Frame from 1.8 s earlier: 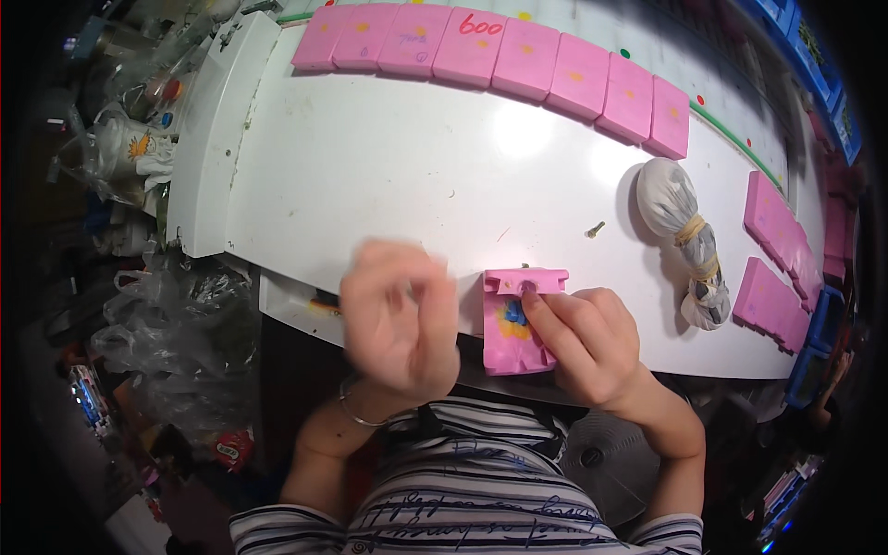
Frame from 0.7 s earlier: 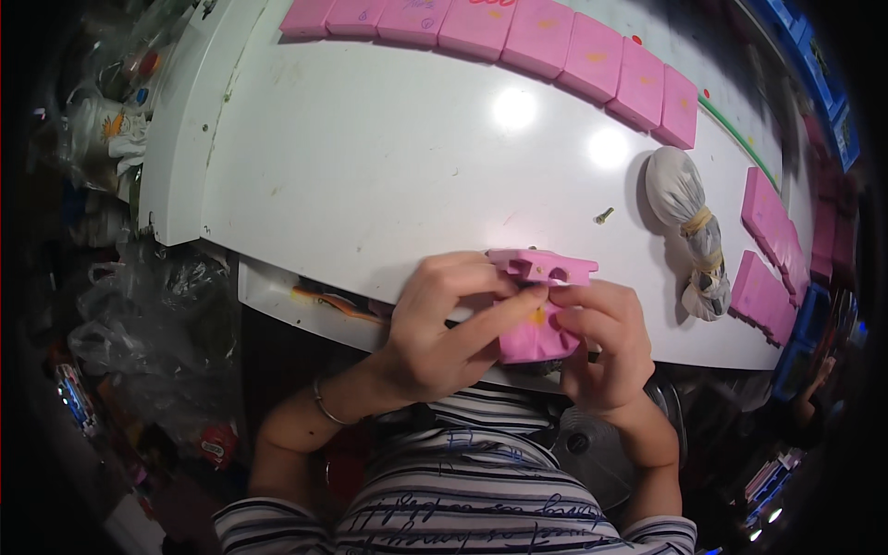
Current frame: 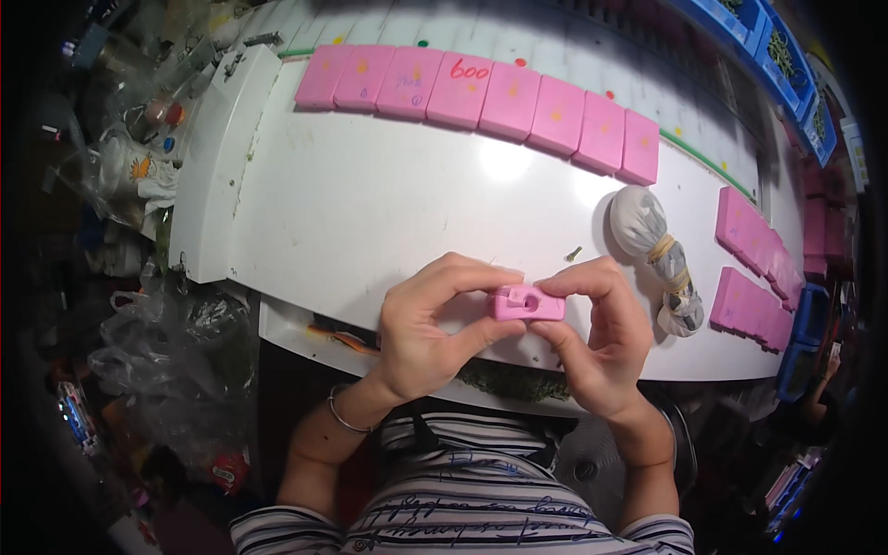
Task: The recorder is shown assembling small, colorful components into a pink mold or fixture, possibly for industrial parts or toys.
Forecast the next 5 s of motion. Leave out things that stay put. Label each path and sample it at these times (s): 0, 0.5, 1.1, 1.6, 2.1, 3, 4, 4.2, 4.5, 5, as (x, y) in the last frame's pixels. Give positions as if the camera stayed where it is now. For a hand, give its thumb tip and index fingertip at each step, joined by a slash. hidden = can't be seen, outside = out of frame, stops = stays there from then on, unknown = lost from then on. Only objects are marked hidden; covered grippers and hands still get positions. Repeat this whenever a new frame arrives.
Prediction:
pink rubber mold: (529, 302) (466, 180) outside outside hidden hidden hidden hidden hidden hidden
pink rubber mold: (640, 147) (640, 147) (639, 158) (601, 159) (573, 234) (560, 314) (569, 319) (569, 316) (558, 307) (522, 382)
green wax casting: hidden hidden hidden hidden (567, 205) (582, 271) (585, 276) (590, 277) (612, 278) (584, 320)
left hand: (514, 326)/(512, 277) (445, 178)/(508, 213) (311, 2)/(291, 1) (606, 150)/(606, 172) (529, 167)/(592, 208) (558, 209)/(596, 292) (577, 215)/(603, 300) (579, 210)/(605, 295) (567, 209)/(591, 286) (557, 342)/(570, 317)
right hand: (536, 318)/(552, 284) (603, 220)/(607, 164) (643, 197)/(645, 123) (582, 234)/(638, 85) (586, 334)/(619, 277) (602, 277)/(611, 246) (596, 276)/(598, 280) (604, 268)/(603, 275) (608, 271)/(602, 278) (595, 320)/(584, 295)

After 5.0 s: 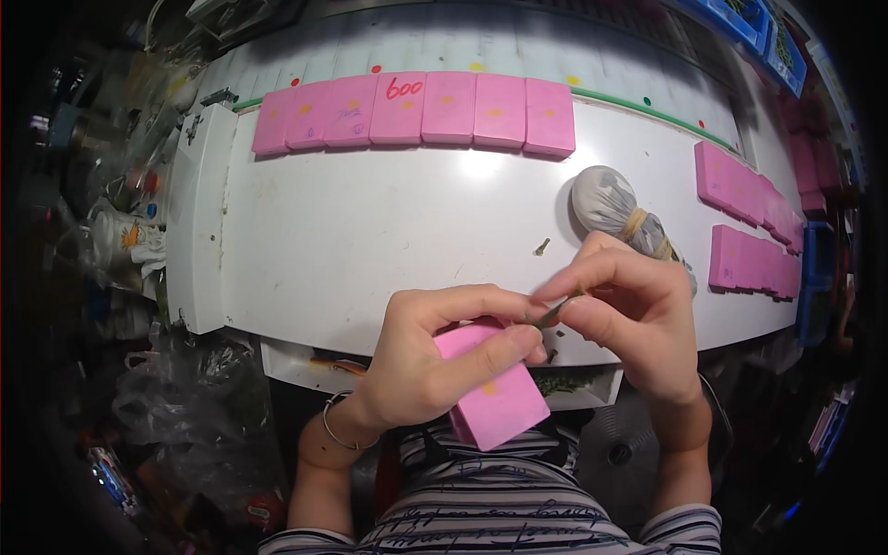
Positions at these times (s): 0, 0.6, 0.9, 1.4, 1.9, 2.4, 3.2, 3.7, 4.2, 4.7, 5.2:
pink rubber mold: (493, 388) (483, 425) (471, 429) (480, 375) (495, 377) (486, 381) (630, 352) (597, 335) (573, 321) (518, 333) (505, 327)
tied cloth powder pouch: (624, 222) (624, 222) (624, 222) (624, 222) (624, 222) (624, 222) (624, 222) (624, 222) (599, 209) (540, 238) (573, 255)
green wax casting: (552, 315) (554, 338) (549, 341) (525, 298) (525, 303) (527, 310) (662, 259) hidden hidden hidden hidden
left hand: (526, 343)/(541, 314) (515, 369)/(539, 339) (510, 375)/(533, 341) (523, 332)/(528, 304) (537, 316)/(540, 305) (534, 321)/(538, 310) (581, 289)/(580, 280) (528, 242)/(559, 255) (514, 212)/(562, 247) (472, 193)/(541, 243) (474, 217)/(540, 236)
right hand: (563, 314)/(547, 290) (580, 329)/(564, 293) (580, 327)/(564, 290) (553, 328)/(565, 298) (558, 324)/(571, 302) (575, 332)/(577, 327) (689, 261)/(674, 268) (789, 224)/(784, 218) (627, 267)/(613, 207) (584, 295)/(548, 248) (604, 331)/(578, 264)

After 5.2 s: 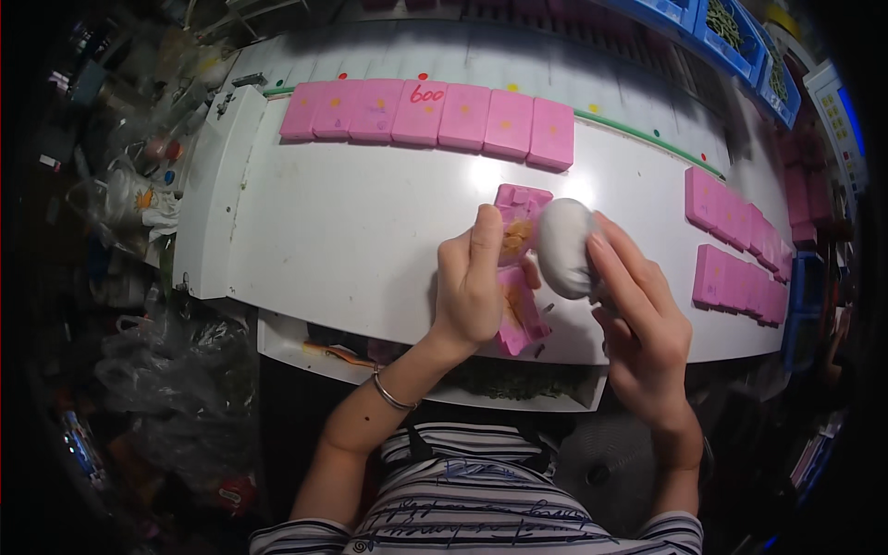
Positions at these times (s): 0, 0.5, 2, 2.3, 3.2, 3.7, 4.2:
pink rubber mold: (519, 266) (540, 249) (457, 196) (279, 49) (270, 6) hidden hidden
pink rubber mold: (551, 133) (551, 133) (551, 133) (551, 133) (552, 188) (574, 239) (524, 277)
tied cloth powder pouch: (573, 253) (594, 251) (610, 270) stops
left hand: (488, 206)/(544, 233) (456, 198)/(505, 209) (386, 179)/(446, 181) (303, 66)/(306, 54) (571, 194)/(559, 190) (553, 225)/(599, 251) (485, 192)/(561, 226)
right hand: (597, 326)/(578, 252) (605, 297)/(603, 229) unknown

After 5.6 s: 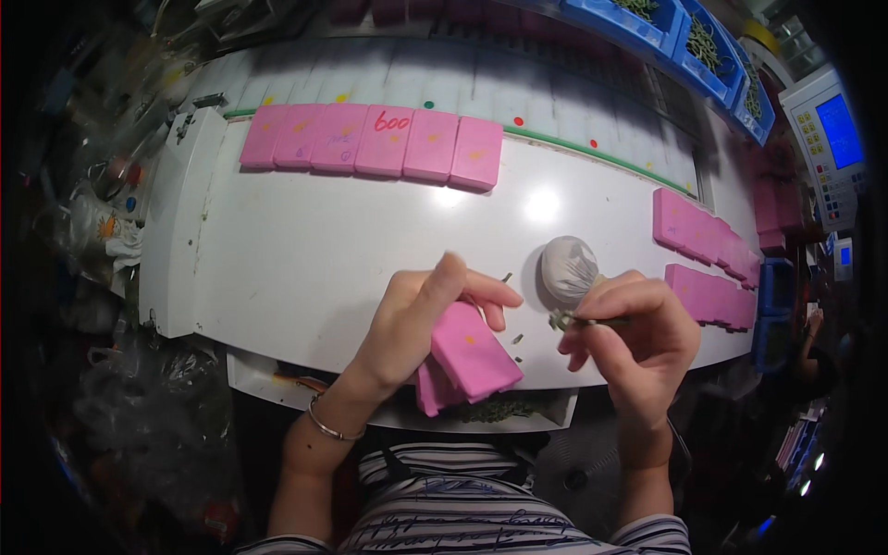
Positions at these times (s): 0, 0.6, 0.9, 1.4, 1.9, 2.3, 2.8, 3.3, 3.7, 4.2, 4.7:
pink rubber mold: (468, 358) (514, 384) (511, 383) (508, 389) (515, 380) (507, 341) (479, 285) (494, 301) (480, 284) (483, 284) (489, 298)
tied cloth powder pouch: (576, 275) (576, 275) (576, 275) (576, 275) (576, 275) (576, 275) (576, 275) (570, 270) (567, 267) (557, 243) (519, 250)
green wax casting: (574, 321) (530, 325) (529, 346) (527, 359) (551, 360) (520, 309) hidden hidden hidden hidden hidden
left hand: (465, 253)/(514, 302) (545, 345)/(548, 328) (541, 360)/(548, 343) (543, 370)/(552, 350) (536, 353)/(567, 336) (536, 314)/(539, 291) (427, 218)/(460, 187) (464, 222)/(512, 248) (453, 218)/(503, 252) (456, 224)/(496, 273) (463, 229)/(508, 270)
right hand: (574, 333)/(577, 313) (567, 342)/(590, 322) (570, 348)/(569, 345) (565, 359)/(556, 351) (575, 320)/(553, 351) (557, 308)/(550, 295) outside (544, 268)/(519, 221) (601, 320)/(588, 251) (541, 304)/(525, 257) (545, 313)/(521, 257)

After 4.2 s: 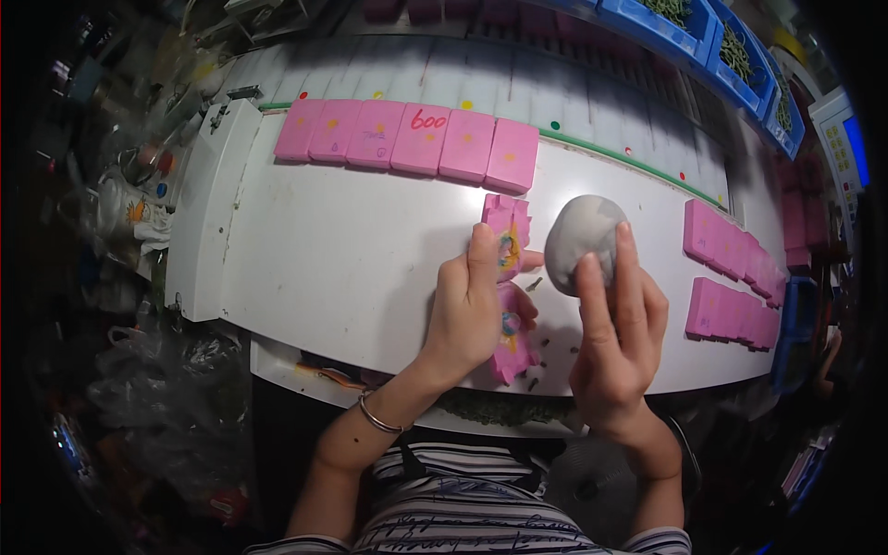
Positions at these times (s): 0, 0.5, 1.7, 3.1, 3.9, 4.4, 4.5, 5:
pink rubber mold: (509, 287) (514, 301) (492, 295) (574, 333) (510, 312) (465, 210) (406, 170) (292, 49)
tied cloth powder pouch: (583, 250) (546, 255) (591, 292) (613, 330) stops
left hand: (484, 226)/(522, 277) (490, 232)/(534, 275) (450, 236)/(504, 258) (568, 328)/(561, 300) (500, 246)/(546, 260) (437, 169)/(489, 168) (374, 140)/(415, 130) (297, 48)/(284, 40)
right hand: (565, 310)/(551, 262) (568, 319)/(547, 262) (611, 364)/(584, 296) (597, 341)/(595, 308) unknown

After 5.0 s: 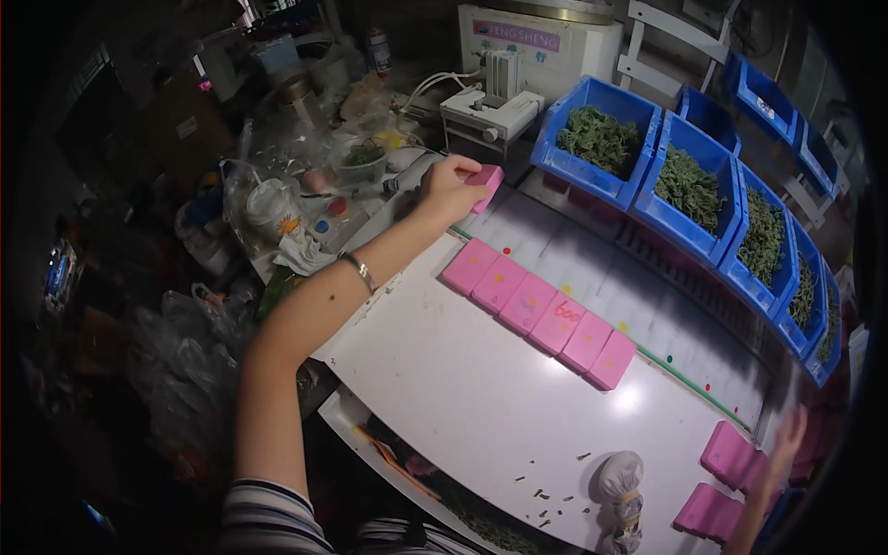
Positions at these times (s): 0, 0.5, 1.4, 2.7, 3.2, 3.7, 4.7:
pink rubber mold: (612, 359) (609, 355) (627, 448) (578, 480) (575, 507) (577, 508) (566, 510)
green wax casting: hidden hidden (621, 448) (600, 467) (598, 467) (588, 481) (587, 514)
left hand: (488, 190)/(479, 174) (495, 185)/(489, 175) (606, 428)/(627, 446) (599, 425)/(584, 482) (594, 471)/(598, 478) (591, 495)/(598, 487) (571, 501)/(600, 496)
right hand: (791, 417)/(793, 410) (606, 391)/(630, 329) (613, 472)/(636, 444) (597, 473)/(602, 463) (604, 491)/(616, 469) (603, 496)/(626, 488) (599, 507)/(597, 492)

